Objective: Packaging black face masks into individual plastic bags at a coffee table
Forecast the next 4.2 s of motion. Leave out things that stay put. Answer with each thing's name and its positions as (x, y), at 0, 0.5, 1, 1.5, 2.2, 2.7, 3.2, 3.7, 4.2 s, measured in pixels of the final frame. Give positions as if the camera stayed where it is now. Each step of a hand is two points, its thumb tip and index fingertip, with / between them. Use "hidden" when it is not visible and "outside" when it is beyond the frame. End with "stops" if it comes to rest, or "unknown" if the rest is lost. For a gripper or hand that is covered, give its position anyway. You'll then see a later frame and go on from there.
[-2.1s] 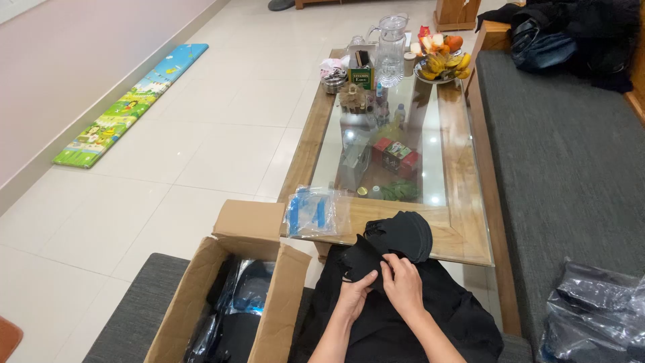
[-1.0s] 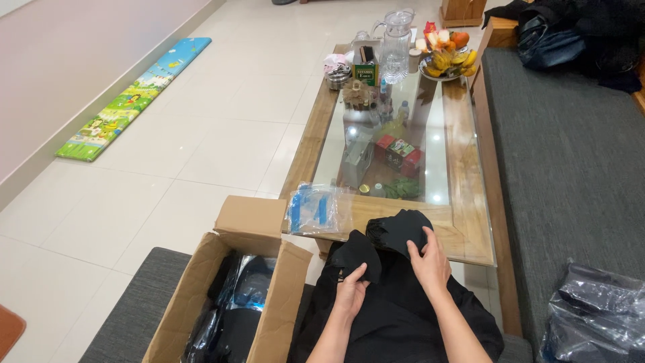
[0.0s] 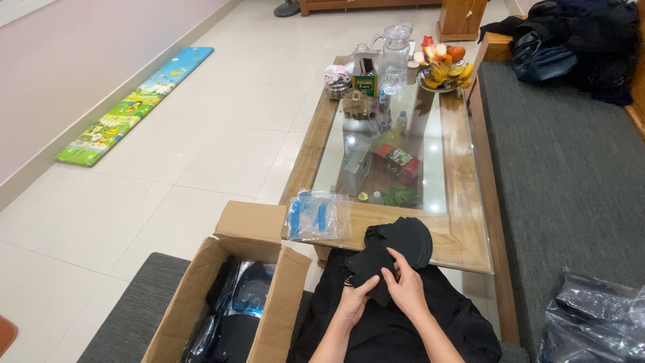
black face mask: hidden hidden hidden (365, 260) (365, 261) (402, 236) (404, 238) (407, 238) hidden
left hand: (377, 278)/(371, 264) (384, 282)/(381, 268) (381, 281)/(378, 267) (372, 273)/(370, 261) (372, 274)/(363, 258) (366, 272)/(363, 262) (369, 274)/(364, 262) (375, 277)/(372, 266) (383, 284)/(376, 268)
right hand: (384, 270)/(386, 249) (386, 261)/(384, 247) (382, 266)/(383, 256) (378, 272)/(379, 257) (387, 259)/(383, 252) (415, 246)/(420, 241) (415, 249)/(418, 239) (378, 270)/(381, 250) (383, 261)/(384, 239)

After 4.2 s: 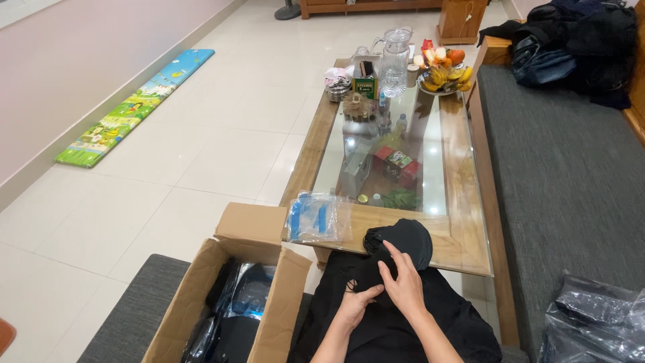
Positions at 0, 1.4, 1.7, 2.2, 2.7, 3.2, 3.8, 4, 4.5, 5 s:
small bunch of black face masks: (368, 275) (357, 268) (358, 269) (351, 267) (358, 266) (360, 267) (360, 267) (360, 267) (370, 274) (369, 274)
black face mask: hidden (368, 259) (369, 256) (396, 239) (404, 240) (404, 239) (408, 239) hidden hidden hidden
left hand: (383, 286)/(376, 270) (372, 278)/(366, 268) (375, 280)/(370, 267) (362, 274)/(357, 263) (369, 276)/(362, 262) (370, 277)/(363, 263) (372, 277)/(366, 265) (372, 277)/(367, 265) (385, 287)/(382, 273) (385, 289)/(380, 274)
right hand: (382, 263)/(384, 241) (378, 276)/(377, 269) (381, 273)/(378, 265) (409, 250)/(411, 250) (416, 252)/(420, 239) (415, 251)/(420, 240) (393, 263)/(394, 247) (392, 263)/(391, 249) (388, 267)/(387, 247) (386, 268)/(380, 252)

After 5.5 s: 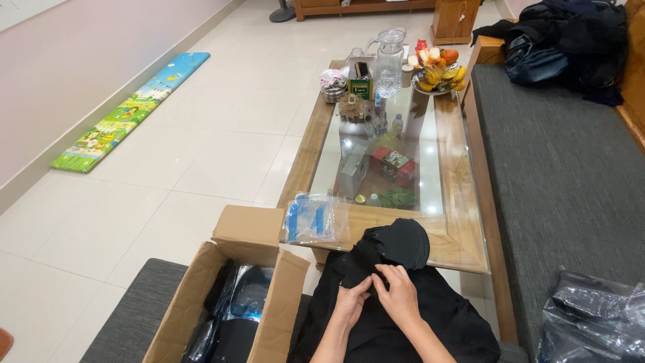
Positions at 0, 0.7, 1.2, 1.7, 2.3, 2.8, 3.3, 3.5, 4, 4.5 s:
small bunch of black face masks: (356, 267) (349, 267) (355, 267) (359, 268) (361, 268) (370, 274) (365, 274) (364, 274) stops
black face mask: (365, 258) (383, 239) (401, 238) (403, 239) (406, 239) hidden hidden hidden hidden hidden
left hand: (371, 277)/(368, 269) (360, 273)/(356, 265) (366, 276)/(347, 272) (368, 276)/(356, 271) (372, 278)/(365, 269) (383, 286)/(367, 282) (379, 283)/(363, 280) (377, 282)/(362, 279) (381, 283)/(375, 272) (377, 281)/(374, 272)
right hand: (374, 275)/(375, 267) (398, 247)/(400, 244) (412, 249)/(420, 237) (411, 249)/(413, 240) (379, 270)/(379, 257) (385, 267)/(385, 249) (380, 273)/(382, 266) (378, 276)/(379, 269) (385, 273)/(384, 265) (380, 278)/(379, 267)

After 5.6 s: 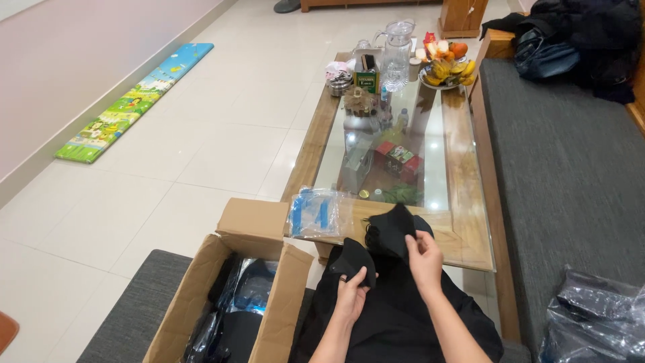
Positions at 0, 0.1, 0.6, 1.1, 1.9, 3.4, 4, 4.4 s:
small bunch of black face masks: (354, 263) (355, 262) (363, 263) (372, 269) stops
black face mask: (392, 229) (400, 229) (405, 234) (409, 235) hidden hidden hidden hidden
black face mask: hidden hidden hidden hidden hidden (372, 262) (376, 261) (387, 235)
left hand: (365, 267)/(363, 262) (365, 267)/(362, 261) (374, 272)/(362, 264) (387, 280)/(382, 268) (383, 277)/(378, 268) (379, 273)/(376, 265) (379, 273)/(376, 263) (375, 271)/(373, 264)
right hand: (408, 236)/(408, 236) (413, 235)/(414, 235) (416, 239)/(419, 230) (386, 260)/(389, 242) (381, 269)/(384, 256) (387, 269)/(387, 265) (391, 265)/(392, 261) (407, 237)/(407, 236)

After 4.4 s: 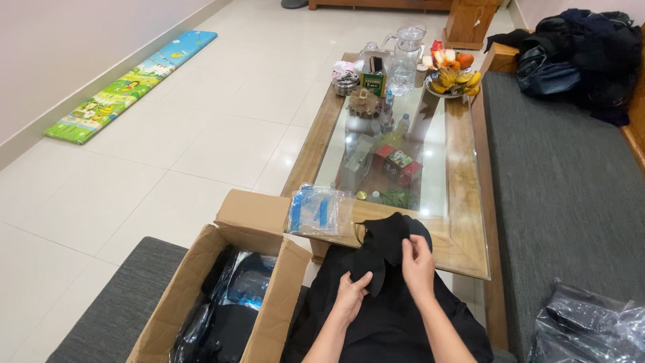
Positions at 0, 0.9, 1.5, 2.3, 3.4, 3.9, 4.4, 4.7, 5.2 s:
stack of black face masks: (411, 232) (411, 232) (411, 232) (411, 232) (411, 232) (411, 232) (399, 240) (419, 239) (416, 228)
small bunch of black face masks: (365, 270) (355, 261) (365, 265) (364, 265) hidden hidden hidden hidden hidden
black face mask: (387, 237) (405, 238) (406, 238) (409, 240) hidden hidden hidden hidden hidden
right hand: (406, 240)/(405, 239) (419, 241)/(422, 236) (422, 242)/(431, 232) (380, 278)/(377, 274) (415, 247)/(427, 237) (410, 247)/(431, 236) (406, 245)/(431, 238) (402, 249)/(422, 241) (402, 242)/(419, 223)

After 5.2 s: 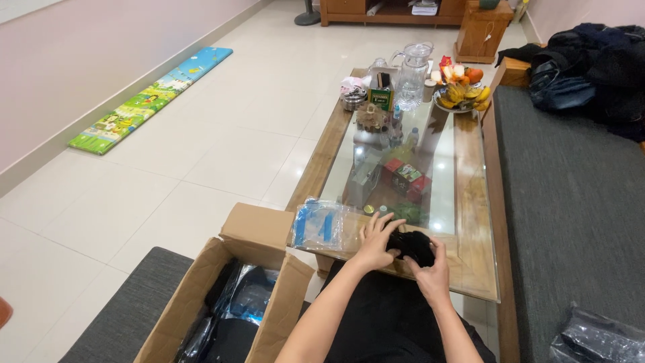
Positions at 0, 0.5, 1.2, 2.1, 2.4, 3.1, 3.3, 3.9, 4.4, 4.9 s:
stack of black face masks: (410, 247) (408, 250) (411, 253) (412, 254) (414, 254) (407, 268) (402, 282) (394, 284) (410, 284) (400, 287)
left hand: (395, 254)/(405, 224) (395, 262)/(407, 237) (396, 262)/(413, 236) (400, 265)/(417, 236) (403, 266)/(418, 235) (405, 263)/(374, 238) (400, 272)/(382, 252) (386, 268)/(386, 262) (347, 236)/(340, 221) (331, 229)/(333, 228)
right hand: (406, 259)/(423, 239) (407, 264)/(417, 244) (413, 262)/(420, 244) (414, 263)/(420, 248) (416, 264)/(420, 249) (411, 280)/(413, 272) (405, 292)/(403, 277) (399, 293)/(400, 276) (416, 291)/(418, 278) (406, 295)/(408, 282)

